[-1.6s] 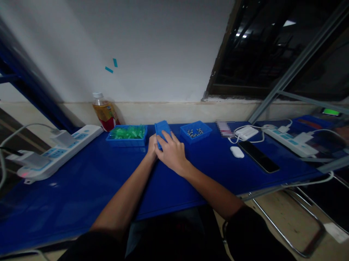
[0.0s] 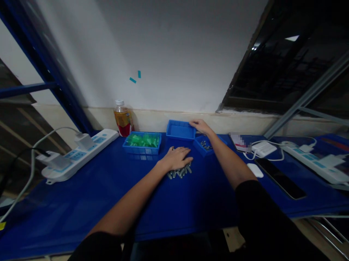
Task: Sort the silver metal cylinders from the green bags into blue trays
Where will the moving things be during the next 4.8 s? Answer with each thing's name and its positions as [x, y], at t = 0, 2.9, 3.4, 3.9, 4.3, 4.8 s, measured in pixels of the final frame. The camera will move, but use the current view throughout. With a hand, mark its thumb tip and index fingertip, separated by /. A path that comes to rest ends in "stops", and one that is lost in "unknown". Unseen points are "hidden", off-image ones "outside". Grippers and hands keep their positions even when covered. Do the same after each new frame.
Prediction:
blue plastic tray: [206, 146] [206, 136] stops
pile of silver metal cylinders: [179, 170] [186, 178] stops
batch of small shiny metal pieces: [205, 145] [185, 163] [177, 164] stops
left hand: [193, 159]/[192, 151] [190, 163]/[190, 153] [158, 142]/[140, 131] unknown
right hand: [190, 123]/[188, 124] [217, 133]/[218, 134] [211, 138]/[212, 134] [193, 152]/[192, 146] [191, 155]/[189, 149] [191, 155]/[189, 151]

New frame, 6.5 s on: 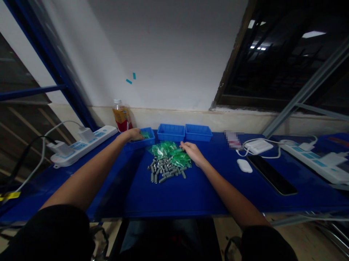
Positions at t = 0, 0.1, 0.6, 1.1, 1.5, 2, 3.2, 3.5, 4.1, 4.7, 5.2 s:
blue plastic tray: [141, 140] [141, 140] [141, 140] [141, 140] [136, 134] [140, 130] [137, 138] [141, 139] stops
bunch of small green bags: [171, 154] [171, 154] [171, 154] [174, 159] [168, 159] [168, 166] stops
bunch of small green bags: [143, 136] [144, 136] [146, 128] [168, 150] [160, 153] [160, 159] stops
single small green bag: hidden hidden hidden hidden hidden hidden hidden hidden [147, 151] [150, 142] [153, 140]
left hand: [147, 141]/[143, 140] [148, 142]/[144, 141] [148, 132]/[142, 126] [164, 160]/[165, 145] [145, 141]/[146, 138] [157, 137]/[159, 130] [156, 145]/[160, 140] [144, 150]/[147, 150] [145, 155]/[147, 150] [146, 145]/[152, 139] [149, 138]/[154, 144]
right hand: [181, 141]/[180, 148] [181, 142]/[180, 148] [182, 143]/[180, 148] [174, 149]/[175, 141] [161, 161]/[158, 149] [180, 140]/[185, 129] [184, 147]/[187, 138] [183, 145]/[187, 138] [150, 147]/[150, 145] [154, 145]/[156, 153] [162, 145]/[157, 143]

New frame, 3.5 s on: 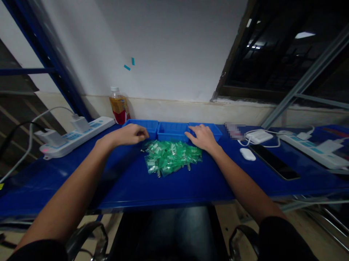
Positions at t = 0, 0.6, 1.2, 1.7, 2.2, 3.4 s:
single small green bag: hidden [148, 141] [152, 129] [155, 127] [134, 129] hidden
left hand: [144, 139]/[148, 140] [146, 145]/[147, 141] [147, 133]/[154, 128] [151, 124]/[155, 132] [135, 123]/[134, 123] [155, 138]/[158, 142]
right hand: [186, 134]/[188, 128] [152, 134]/[152, 134] [157, 131]/[158, 141] [165, 132]/[159, 130] [165, 132]/[164, 129] [157, 139]/[157, 140]

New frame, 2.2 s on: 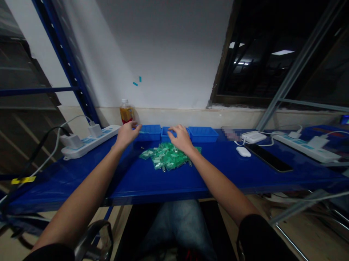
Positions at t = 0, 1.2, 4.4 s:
left hand: [143, 126]/[141, 126] [160, 137]/[162, 141] [152, 140]/[153, 139]
right hand: [169, 132]/[168, 131] [162, 138]/[162, 138] [162, 102]/[162, 107]

